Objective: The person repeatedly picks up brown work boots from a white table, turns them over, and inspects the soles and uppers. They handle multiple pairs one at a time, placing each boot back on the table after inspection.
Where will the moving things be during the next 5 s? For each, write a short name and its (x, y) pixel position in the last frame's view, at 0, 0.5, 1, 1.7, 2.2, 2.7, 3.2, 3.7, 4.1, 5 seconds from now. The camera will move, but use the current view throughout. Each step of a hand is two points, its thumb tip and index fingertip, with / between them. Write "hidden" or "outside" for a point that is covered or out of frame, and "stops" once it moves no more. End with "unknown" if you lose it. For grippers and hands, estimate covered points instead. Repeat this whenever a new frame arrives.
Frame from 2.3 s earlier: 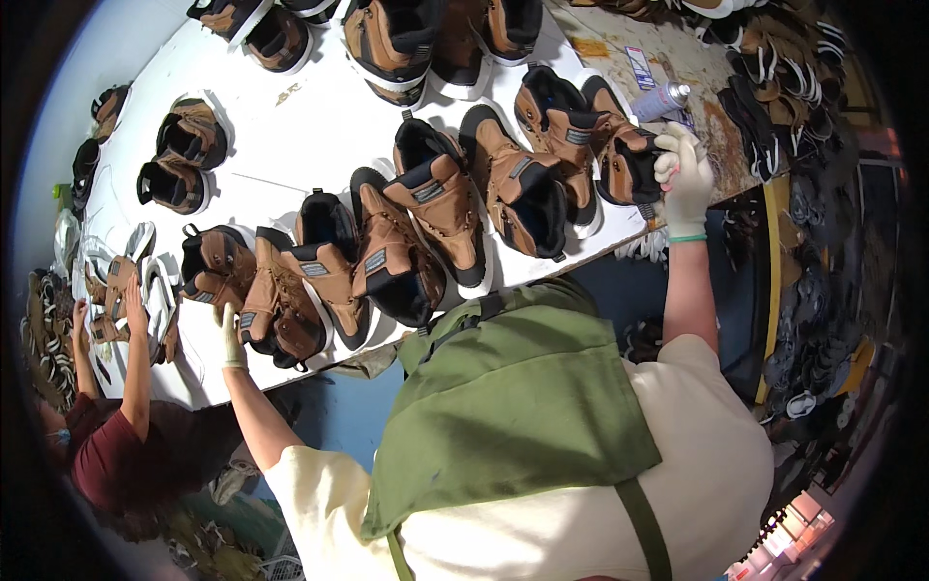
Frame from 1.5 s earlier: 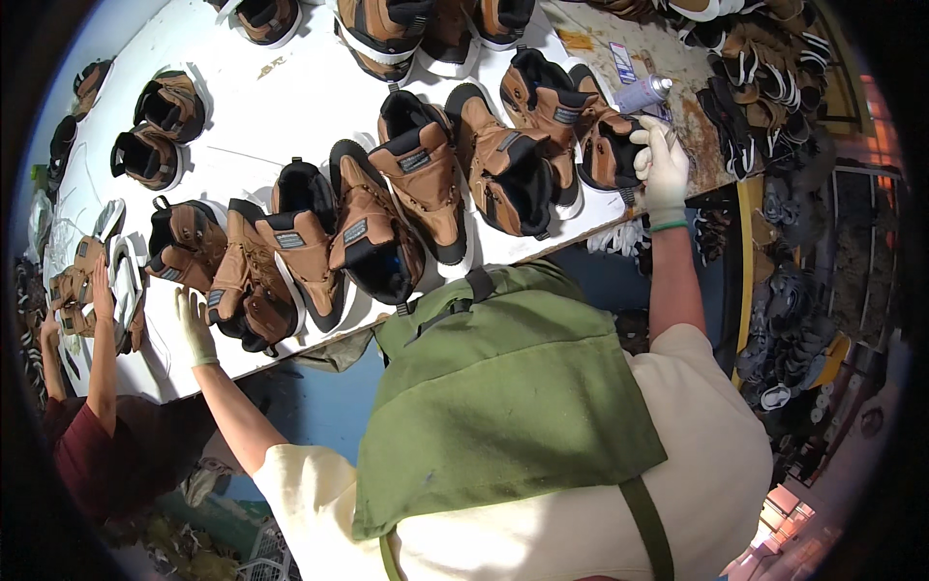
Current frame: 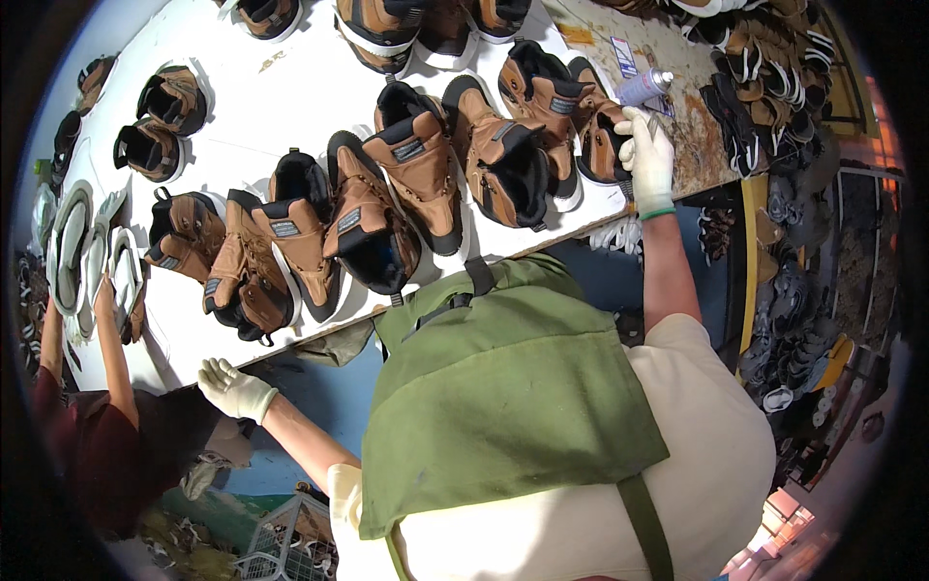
brown work boot: (543, 116) (543, 116) (543, 116) (543, 116) (542, 121) (537, 121) (536, 120) (543, 117) (551, 120) (543, 84)
left hand: (199, 382)/(198, 364) (242, 297)/(238, 271) (416, 210)/(405, 181) (555, 108)/(555, 71) (530, 111)/(513, 88) (505, 118)/(499, 91) (506, 123)/(496, 102) (526, 124)/(511, 104) (545, 126)/(532, 103) (404, 154)/(395, 116)
right hand: (638, 118)/(624, 112) (664, 132)/(650, 123) (664, 147)/(650, 136) (630, 137)/(640, 111) (621, 125)/(621, 110) (633, 126)/(633, 114) (634, 125)/(634, 115) (641, 126)/(643, 125) (640, 129)/(640, 120) (523, 155)/(507, 132)

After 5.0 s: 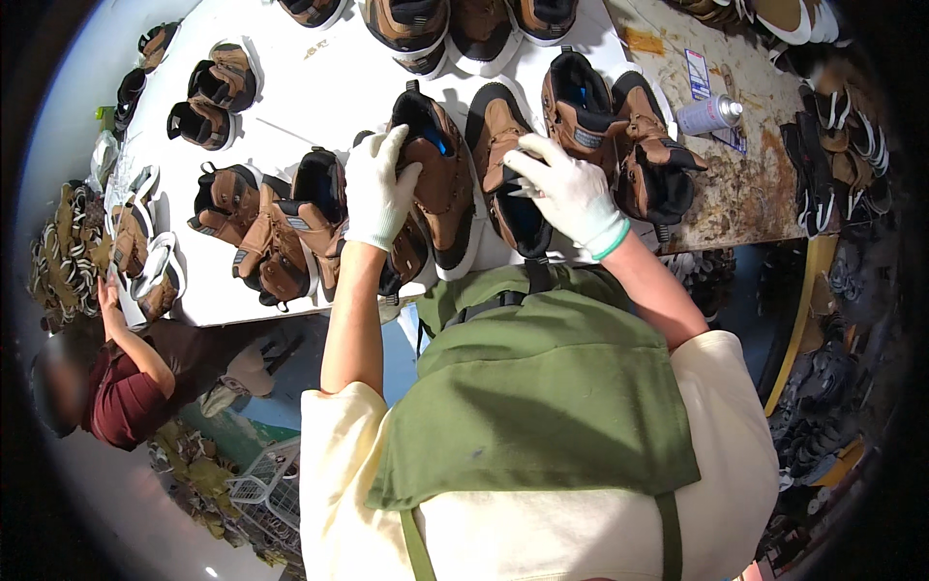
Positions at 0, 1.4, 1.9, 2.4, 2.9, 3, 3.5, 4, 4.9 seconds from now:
brown work boot: (508, 167) (528, 172) (527, 174) (519, 171) (519, 172) (521, 172) (529, 172) stops
brown work boot: (438, 177) (424, 185) (424, 185) (420, 183) (422, 185) (421, 188) (419, 187) stops
left hand: (413, 166)/(405, 129) (381, 198)/(373, 177) (376, 202)/(371, 186) (369, 207)/(365, 189) (372, 204)/(367, 188) (373, 202)/(369, 186) (380, 197)/(376, 173) (382, 198)/(382, 173) (388, 202)/(397, 177)
right hand: (535, 183)/(516, 158) (574, 154)/(563, 131) (574, 154)/(564, 131) (564, 156)/(556, 133) (566, 154)/(560, 131) (572, 153)/(565, 130) (580, 152)/(575, 128) stops

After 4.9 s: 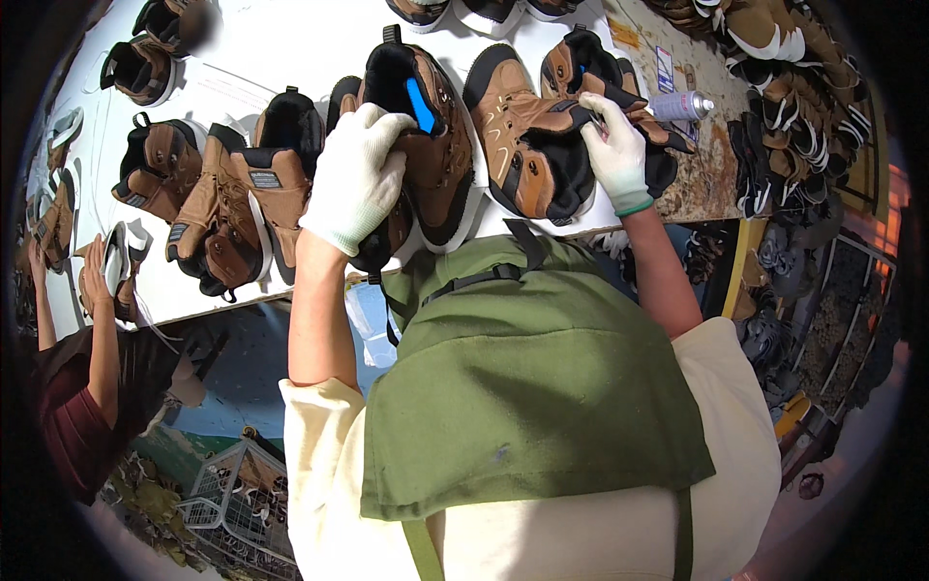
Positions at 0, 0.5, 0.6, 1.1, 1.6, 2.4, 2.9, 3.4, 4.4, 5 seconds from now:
brown work boot: (525, 137) (523, 138) (523, 138) (523, 135) (509, 135) (504, 137) (505, 137) (502, 138) (515, 135) (504, 134)
left hand: (391, 154)/(406, 124) (394, 146)/(408, 115) (396, 147)/(410, 117) (392, 151)/(407, 123) (387, 159)/(403, 128) (374, 160)/(392, 128) (371, 160)/(388, 127) (352, 155)/(369, 126) (364, 158)/(377, 125) (365, 153)/(379, 121)
right hand: (583, 125)/(585, 98) (571, 123)/(572, 95) (569, 123)/(570, 96) (569, 152)/(583, 129) (538, 172)/(555, 145) (526, 214)/(528, 191) (542, 212)/(546, 187) (529, 229)/(525, 203) (545, 194)/(562, 163) (530, 191)/(544, 170)

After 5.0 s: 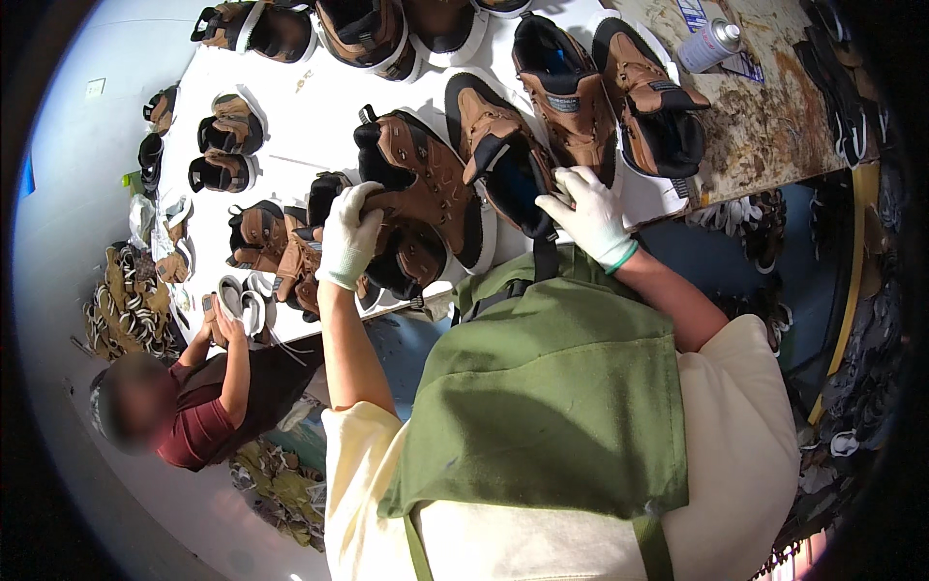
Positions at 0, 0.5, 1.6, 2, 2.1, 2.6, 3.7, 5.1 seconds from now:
brown work boot: (428, 186) (428, 183) (430, 184) (429, 185) (431, 184) (431, 182) (386, 206) (401, 204)
left hand: (376, 212)/(378, 186) (382, 199)/(378, 169) (388, 200)/(382, 178) (385, 205)/(383, 183) (385, 205)/(383, 183) (388, 208)/(384, 184) (318, 267)/(308, 239) (338, 236)/(334, 208)
right hand: (542, 203)/(557, 175) (534, 207)/(554, 190) (529, 198)/(551, 156) (531, 199)/(551, 156) (533, 200)/(552, 154) (543, 195)/(562, 152) (533, 196)/(550, 157) (535, 194)/(553, 149)

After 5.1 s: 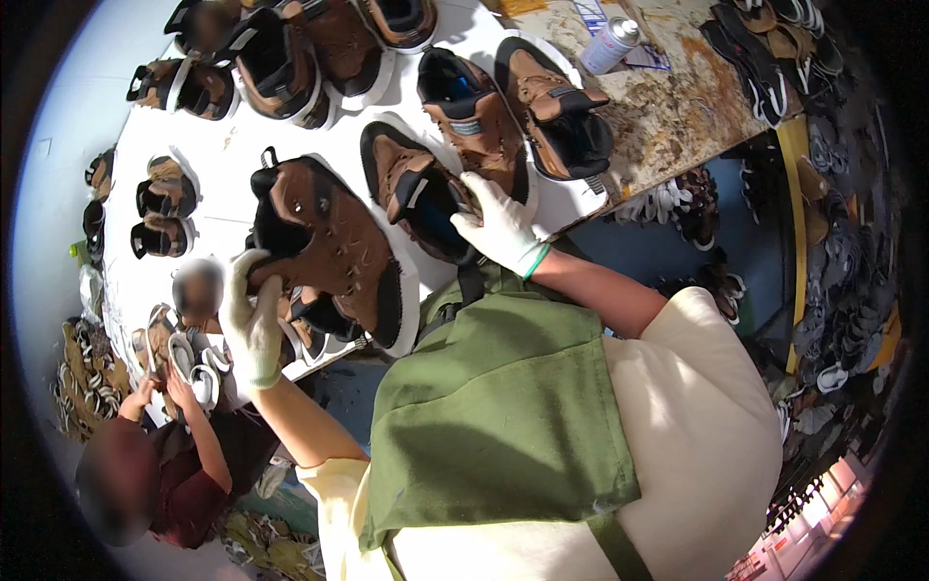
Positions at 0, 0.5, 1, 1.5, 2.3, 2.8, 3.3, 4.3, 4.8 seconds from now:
brown work boot: (330, 247) (338, 246) (299, 232) (273, 201) (358, 230) stops
left hand: (272, 285)/(265, 256) (286, 268)/(280, 243) (239, 261)/(225, 233) (214, 229)/(192, 200) (323, 217)/(311, 198) (340, 214)/(291, 184) (255, 263)/(226, 258) (211, 311)/(189, 306) (222, 330)/(205, 326)
right hand: (456, 219)/(467, 172) (458, 215)/(471, 172) (460, 214)/(473, 170) (463, 209)/(474, 170) (472, 203)/(480, 162) (476, 199)/(479, 157) (476, 197)/(476, 154) unknown

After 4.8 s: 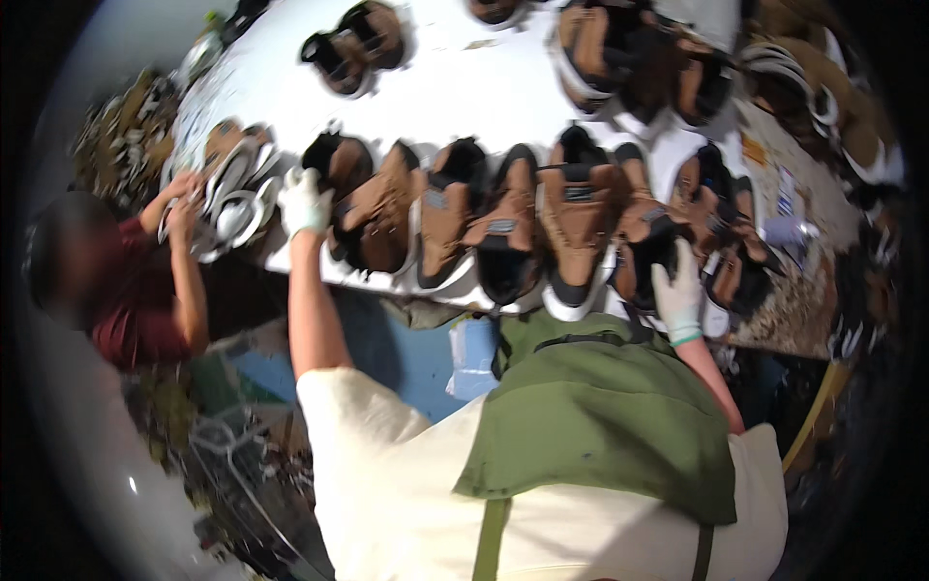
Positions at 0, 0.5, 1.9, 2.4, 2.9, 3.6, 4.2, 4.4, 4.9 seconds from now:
left hand: (325, 201)/(311, 184) (316, 203)/(299, 179) (554, 224)/(555, 182) (569, 216)/(571, 175) (556, 238)/(555, 203) (555, 249)/(552, 216) (545, 253)/(542, 226) (530, 257)/(527, 236) (473, 263)/(435, 235)

